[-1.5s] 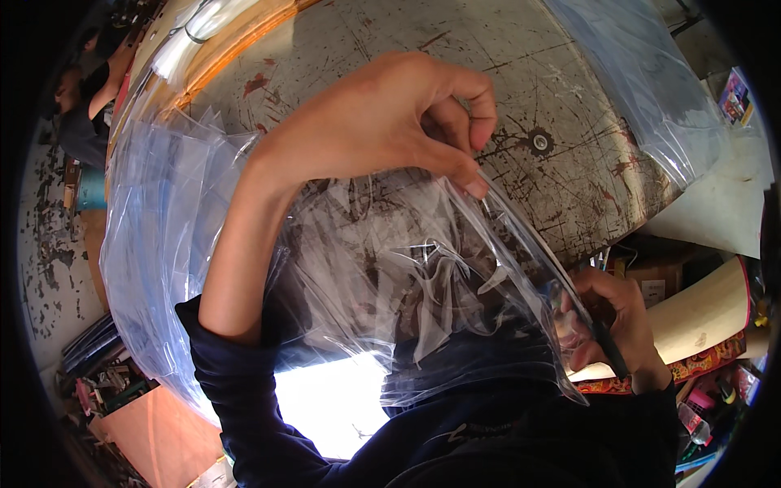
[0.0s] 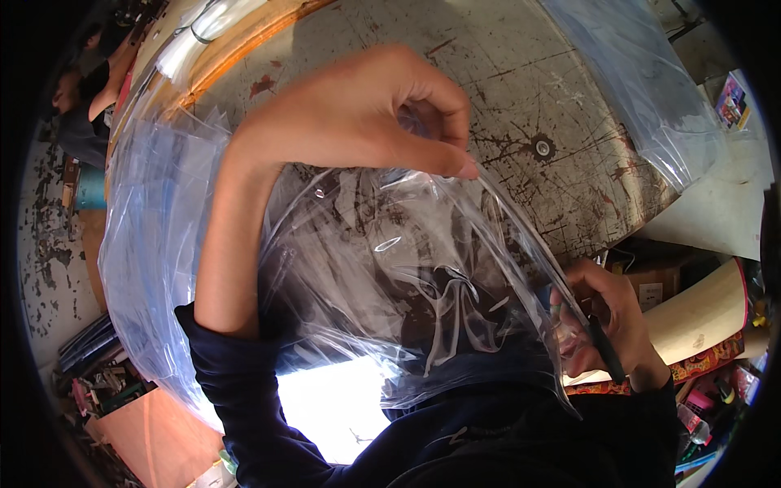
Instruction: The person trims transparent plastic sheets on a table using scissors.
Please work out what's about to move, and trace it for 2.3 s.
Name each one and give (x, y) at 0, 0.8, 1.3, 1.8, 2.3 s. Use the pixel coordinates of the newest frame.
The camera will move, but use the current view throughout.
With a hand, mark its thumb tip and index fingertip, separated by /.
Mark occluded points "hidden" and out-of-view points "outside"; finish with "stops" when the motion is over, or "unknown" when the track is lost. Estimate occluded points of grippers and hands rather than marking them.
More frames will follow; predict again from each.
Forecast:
left hand: (458, 174)/(436, 159) (442, 163)/(424, 148) (451, 165)/(424, 152) (442, 169)/(415, 152) (440, 169)/(408, 150)
right hand: (565, 375)/(561, 294) (565, 381)/(561, 292) (560, 395)/(559, 298) (563, 393)/(557, 290) (566, 391)/(557, 281)

